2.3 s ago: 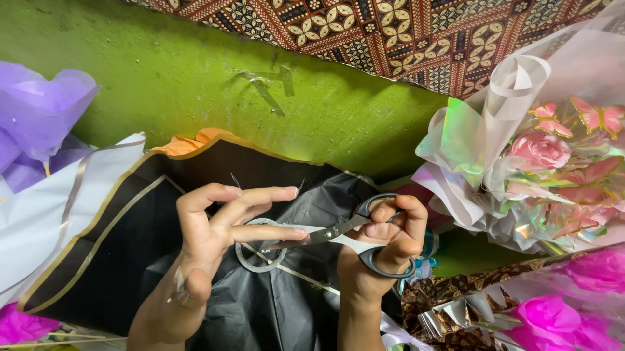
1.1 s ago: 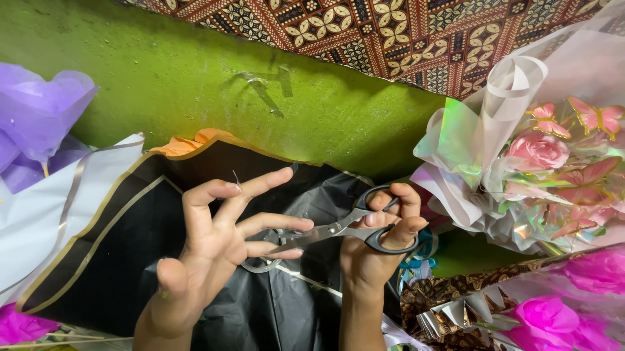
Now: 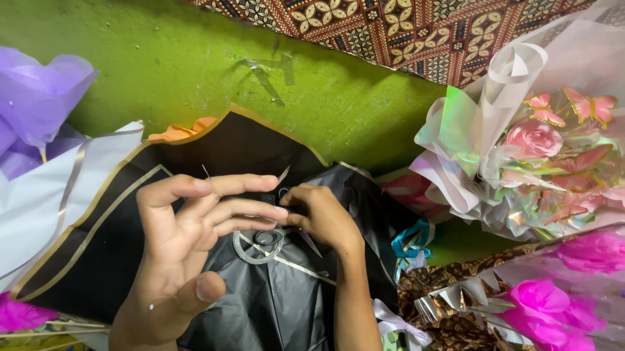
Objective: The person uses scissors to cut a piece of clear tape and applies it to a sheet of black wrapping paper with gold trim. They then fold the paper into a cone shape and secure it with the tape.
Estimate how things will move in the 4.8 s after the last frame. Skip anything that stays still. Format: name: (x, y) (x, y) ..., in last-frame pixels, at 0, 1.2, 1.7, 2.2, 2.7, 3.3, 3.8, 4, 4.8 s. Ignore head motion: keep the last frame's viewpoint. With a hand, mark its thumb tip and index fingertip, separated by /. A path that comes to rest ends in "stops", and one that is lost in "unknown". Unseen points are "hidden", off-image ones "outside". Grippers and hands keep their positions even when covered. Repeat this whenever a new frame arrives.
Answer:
black-handled scissors: (298, 224) (298, 241) stops
left hand: (213, 279)/(209, 199) (214, 262)/(259, 241) (217, 278)/(262, 253) (211, 285)/(249, 250) (269, 305)/(281, 258) (269, 301)/(281, 257) (270, 301)/(281, 257) (264, 301)/(276, 255) (234, 295)/(262, 243)
right hand: (283, 221)/(282, 207) outside (283, 294)/(290, 280) (302, 326)/(294, 335) outside (287, 344)/outside (305, 327)/(319, 350) (280, 340)/outside (293, 274)/(291, 279)

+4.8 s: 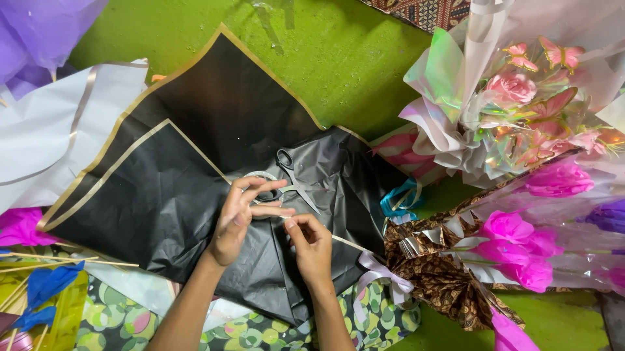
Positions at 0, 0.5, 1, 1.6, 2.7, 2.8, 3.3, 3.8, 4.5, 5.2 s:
left hand: (236, 217)/(261, 181) (270, 229)/(278, 196) (275, 228)/(280, 195) (284, 229)/(283, 198) (267, 221)/(273, 189) (268, 219)/(273, 191) (257, 215)/(269, 189) (262, 216)/(271, 189) (254, 212)/(269, 188) (225, 201)/(267, 198)
right hand: (288, 220)/(286, 224) (280, 257)/(282, 266) (274, 255)/(294, 267) (287, 259)/(301, 267) (291, 211)/(290, 209) (292, 212)/(291, 212) (277, 224)/(276, 223) (274, 223)/(273, 222) (280, 226)/(293, 226) (264, 201)/(262, 194)

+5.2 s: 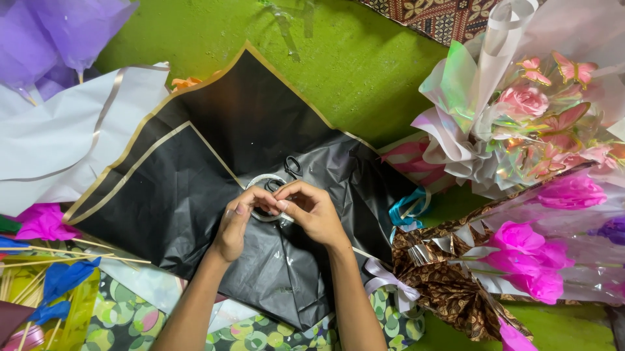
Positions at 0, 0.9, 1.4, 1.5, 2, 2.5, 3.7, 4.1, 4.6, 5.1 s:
roll of clear tape: (268, 197) (307, 217) stops
left hand: (238, 202)/(277, 201) (213, 184)/(242, 186) (213, 184)/(244, 188) (214, 184)/(245, 187) (217, 184)/(247, 189) (224, 184)/(248, 188) (232, 184)/(249, 182) stops
right hand: (275, 204)/(273, 197) (305, 245)/(310, 210) (268, 196)/(268, 199) (268, 196)/(268, 199) (265, 198)/(266, 196) (267, 196)/(269, 197) (257, 198)/(260, 199) (264, 195)/(265, 190) (268, 186)/(275, 184) (272, 185)/(268, 179)

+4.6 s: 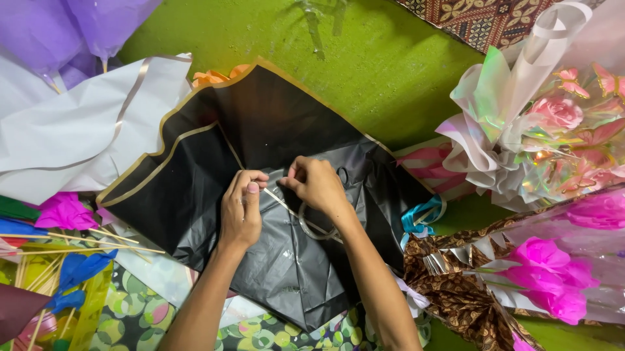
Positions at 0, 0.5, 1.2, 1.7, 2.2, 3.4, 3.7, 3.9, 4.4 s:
right hand: (283, 184)/(290, 182) (286, 183)/(283, 177) (291, 193)/(293, 192) (286, 196)/(284, 196) (296, 198)/(296, 199) (282, 196)/(280, 195) (281, 195)/(282, 193) (276, 196)/(281, 194) (295, 186)/(304, 174)

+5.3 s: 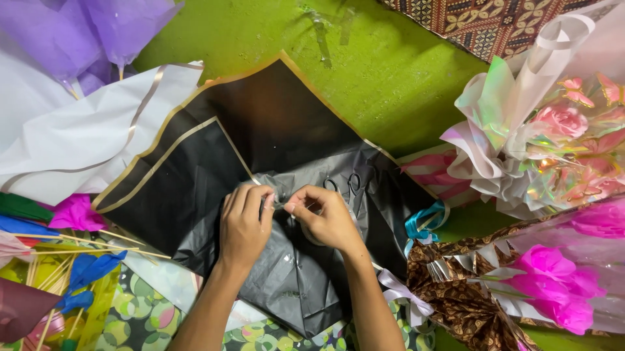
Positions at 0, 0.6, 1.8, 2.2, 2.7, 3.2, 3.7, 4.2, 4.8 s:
black-handled scissors: (347, 198) (347, 198) (347, 198) (347, 198) (347, 203) (352, 204) (347, 207) (342, 212) (366, 184)
roll of clear tape: (322, 226) (322, 226) (322, 226) (322, 226) (330, 231) (337, 232) (335, 232) (330, 236) (356, 240)
black wrapping paper with gold trim: (264, 189) (260, 211) (265, 216) (267, 217) (272, 214) (282, 206) (260, 200) (206, 188) (205, 196)
piece of clear tape: (279, 206) (235, 225) (230, 207) (236, 205) stops
left hand: (272, 196)/(272, 193) (296, 290)/(278, 254) (224, 275)/(206, 245) (221, 276)/(204, 249) (204, 295)/(171, 287) (273, 300)/(298, 303) (178, 255)/(204, 271) unknown
right hand: (287, 208)/(288, 207) (248, 214)/(247, 222) (235, 205)/(251, 207) (250, 193)/(263, 197) (301, 231)/(322, 203) (309, 226)/(324, 205) (307, 225)/(318, 212) (302, 231)/(317, 219) (353, 197)/(359, 199)

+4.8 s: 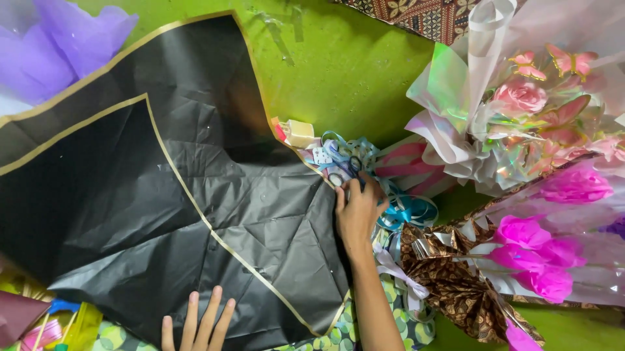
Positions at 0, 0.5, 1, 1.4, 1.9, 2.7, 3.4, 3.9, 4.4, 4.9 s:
roll of clear tape: (335, 235) (357, 239) stops
black wrapping paper with gold trim: (190, 200) (184, 197) (214, 188) (266, 183) (294, 198) (290, 178) (286, 175) (283, 171) (271, 161) (258, 154)
left hand: (225, 321)/(230, 296) (165, 329)/(176, 304) (154, 336)/(195, 287) (168, 285)/(203, 254) (186, 265)/(198, 240) (223, 268)/(210, 268) (191, 256)/(179, 257) (178, 256)/(166, 263) (179, 269)/(166, 272) (184, 285)/(175, 287)
right hand: (339, 190)/(345, 192) (305, 194)/(320, 183) (325, 186)/(332, 189) (358, 183)/(363, 198) (328, 318)/(315, 267) (269, 270)/(260, 258) (244, 220)/(265, 222) (241, 219)/(273, 218) (270, 181)/(281, 180) (260, 166)/(272, 159)

